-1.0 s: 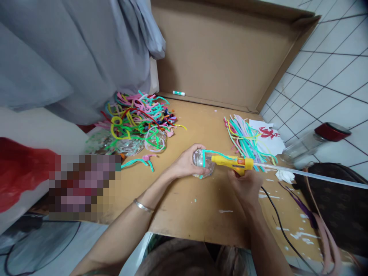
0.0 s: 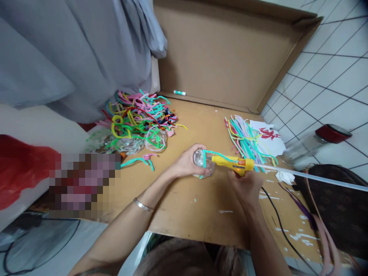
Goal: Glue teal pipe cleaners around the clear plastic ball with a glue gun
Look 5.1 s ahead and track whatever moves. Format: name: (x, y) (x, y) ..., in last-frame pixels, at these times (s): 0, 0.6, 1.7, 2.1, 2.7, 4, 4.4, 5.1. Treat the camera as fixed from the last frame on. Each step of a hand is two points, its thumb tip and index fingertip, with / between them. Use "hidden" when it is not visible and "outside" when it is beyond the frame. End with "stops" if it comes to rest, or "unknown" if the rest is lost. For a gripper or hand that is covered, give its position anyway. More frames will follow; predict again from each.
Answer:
yellow glue gun: (237, 164) (237, 163) (237, 155) (231, 159) stops
teal pipe cleaner: (209, 152) (208, 151) (202, 143) (203, 143) (205, 147) (204, 155) stops
left hand: (209, 173)/(206, 152) (209, 173)/(206, 152) (205, 163)/(199, 145) (206, 163)/(199, 145) (205, 168)/(202, 148) stops
right hand: (233, 169)/(238, 179) (233, 170)/(238, 180) (234, 161)/(237, 165) (233, 164)/(234, 166) (218, 152)/(212, 149) (214, 161)/(209, 168) (211, 162)/(208, 170) (210, 162)/(209, 172)

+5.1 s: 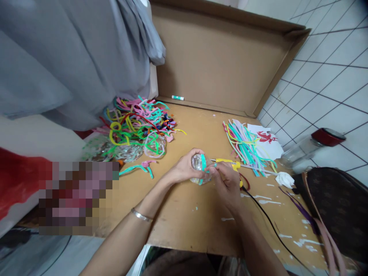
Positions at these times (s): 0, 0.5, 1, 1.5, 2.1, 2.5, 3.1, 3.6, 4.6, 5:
left hand: (205, 176)/(203, 156) (206, 177)/(204, 156) (207, 178)/(206, 157) (206, 177)/(205, 156) (206, 176)/(205, 155) (206, 175)/(206, 156) (209, 175)/(204, 156) (209, 175)/(205, 154) (210, 174)/(209, 162) (210, 177)/(208, 160)
right hand: (211, 169)/(210, 179) (210, 172)/(204, 174) (209, 171)/(205, 176) (210, 172)/(205, 176) (209, 172)/(206, 178) (209, 171)/(204, 172) (210, 171)/(206, 174) (210, 171)/(206, 173) (211, 170)/(205, 170) (211, 169)/(206, 170)

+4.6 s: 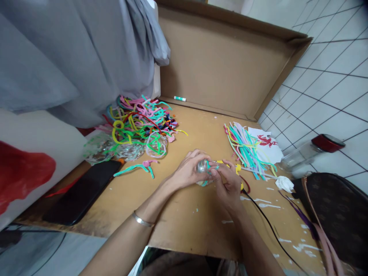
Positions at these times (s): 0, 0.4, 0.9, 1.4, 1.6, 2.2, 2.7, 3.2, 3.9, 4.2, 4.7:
clear plastic ball: (204, 171) (203, 170) (204, 169) (205, 175) (206, 176) (205, 178) (205, 180) (206, 179) (203, 169) stops
teal pipe cleaner: (208, 165) (208, 164) (208, 164) (210, 165) (210, 166) (210, 167) (210, 169) (210, 168) (203, 159) (202, 157) (201, 157)
left hand: (212, 176)/(211, 164) (212, 178)/(210, 162) (208, 179)/(210, 160) (210, 184)/(211, 163) (210, 185)/(211, 166) (209, 186)/(213, 167) (209, 188)/(214, 168) (210, 187)/(213, 167) (208, 173)/(204, 155) (208, 170)/(202, 153) (206, 170)/(201, 153)
right hand: (213, 172)/(208, 172) (214, 171)/(208, 172) (217, 169)/(213, 164) (215, 169)/(213, 166) (217, 170)/(213, 169) (217, 171)/(211, 168) (218, 171)/(210, 168) (218, 170)/(212, 167) (232, 162)/(236, 154) (237, 163)/(242, 154) (236, 166)/(243, 156)

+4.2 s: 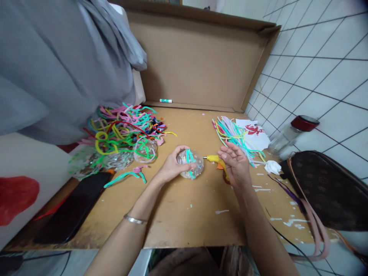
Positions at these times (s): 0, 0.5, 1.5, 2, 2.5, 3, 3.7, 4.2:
clear plastic ball: (190, 164) (190, 163) (184, 158) (184, 158) (188, 160) (189, 162) stops
yellow glue gun: (217, 160) (217, 160) (218, 161) (218, 160) (225, 149) (220, 149) (213, 152) (211, 153)
teal pipe cleaner: (189, 154) (188, 154) (182, 149) (183, 149) (186, 151) (188, 152) (191, 153) (191, 153)
left hand: (195, 165)/(189, 151) (194, 166)/(189, 151) (188, 158)/(181, 146) (189, 160)/(183, 147) (193, 162)/(187, 148) (195, 164)/(189, 149) (198, 167)/(192, 152) (197, 167)/(192, 152)
right hand: (222, 155)/(227, 145) (222, 157)/(228, 147) (218, 160)/(229, 161) (219, 164)/(228, 163) (223, 155)/(235, 153) (222, 155)/(230, 155) (217, 158)/(225, 158) (218, 158)/(226, 157)

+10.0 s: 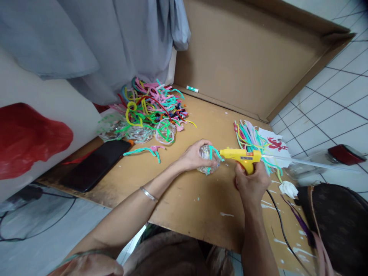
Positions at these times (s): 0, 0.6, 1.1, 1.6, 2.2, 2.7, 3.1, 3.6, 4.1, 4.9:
yellow glue gun: (243, 156) (243, 156) (243, 156) (242, 158) (240, 156) (245, 156) (249, 176) (249, 177) (254, 181) (254, 181)
right hand: (239, 164)/(246, 164) (240, 164)/(245, 164) (240, 163)/(245, 163) (238, 164)/(244, 167) (236, 164)/(243, 169) (242, 164)/(245, 170) (250, 186)/(249, 183) (249, 182)/(250, 177) (222, 162)/(216, 155) (221, 159)/(219, 162)

